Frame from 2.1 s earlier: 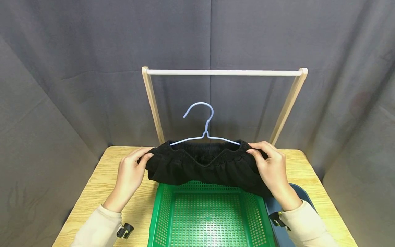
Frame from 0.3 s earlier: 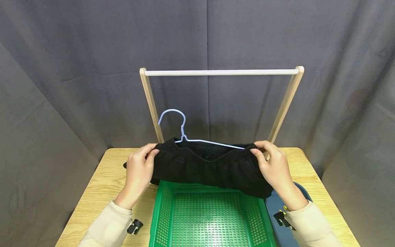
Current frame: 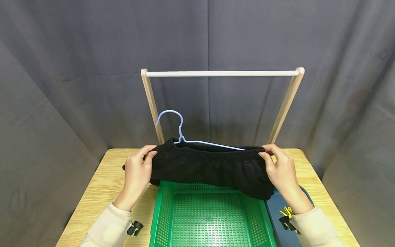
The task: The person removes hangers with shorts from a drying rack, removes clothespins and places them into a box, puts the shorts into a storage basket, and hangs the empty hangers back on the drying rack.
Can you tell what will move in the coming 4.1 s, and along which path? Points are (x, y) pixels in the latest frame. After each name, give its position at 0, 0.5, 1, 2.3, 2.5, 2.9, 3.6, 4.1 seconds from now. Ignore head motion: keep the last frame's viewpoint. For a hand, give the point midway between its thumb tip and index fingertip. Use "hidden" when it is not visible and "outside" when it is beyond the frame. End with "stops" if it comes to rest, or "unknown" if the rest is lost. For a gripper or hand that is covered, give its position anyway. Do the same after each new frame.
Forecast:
light blue wire hanger: (181, 141) (174, 139) (175, 137) (187, 142) (191, 143) (197, 146) stops
black shorts: (209, 168) (209, 168) (205, 169) (205, 178) (206, 179) stops
left hand: (161, 149) (154, 147) (154, 145) (165, 149) (169, 150) (175, 151) stops
right hand: (257, 150) (268, 153) (253, 161) (225, 195) (225, 194) (222, 176) (231, 144) (230, 147)

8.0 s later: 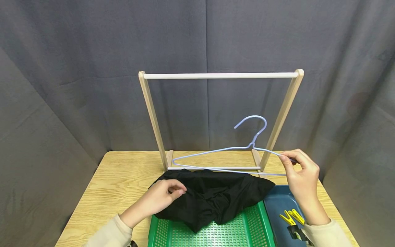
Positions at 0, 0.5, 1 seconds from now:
left hand: (186, 188) (172, 155) (156, 132)

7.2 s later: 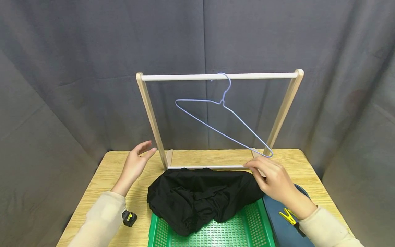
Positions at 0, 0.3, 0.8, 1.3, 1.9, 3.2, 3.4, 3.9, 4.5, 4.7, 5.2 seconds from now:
left hand: (156, 144) (158, 152) (161, 164) (165, 174) (165, 177) (161, 172) (164, 170) (181, 175) (194, 200) (194, 200) (192, 188)
right hand: (245, 164) (244, 170) (248, 173) (251, 175) (249, 178) (249, 172) (247, 169) (229, 180) (219, 203) (219, 203) (217, 194)

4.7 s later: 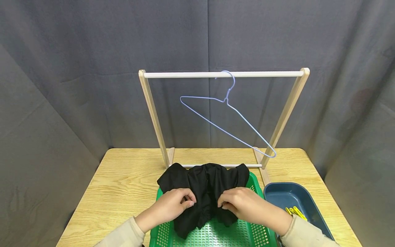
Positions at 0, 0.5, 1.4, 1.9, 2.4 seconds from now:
left hand: (196, 199) (194, 187) (194, 170) (191, 170) (190, 172)
right hand: (221, 202) (219, 193) (212, 168) stops

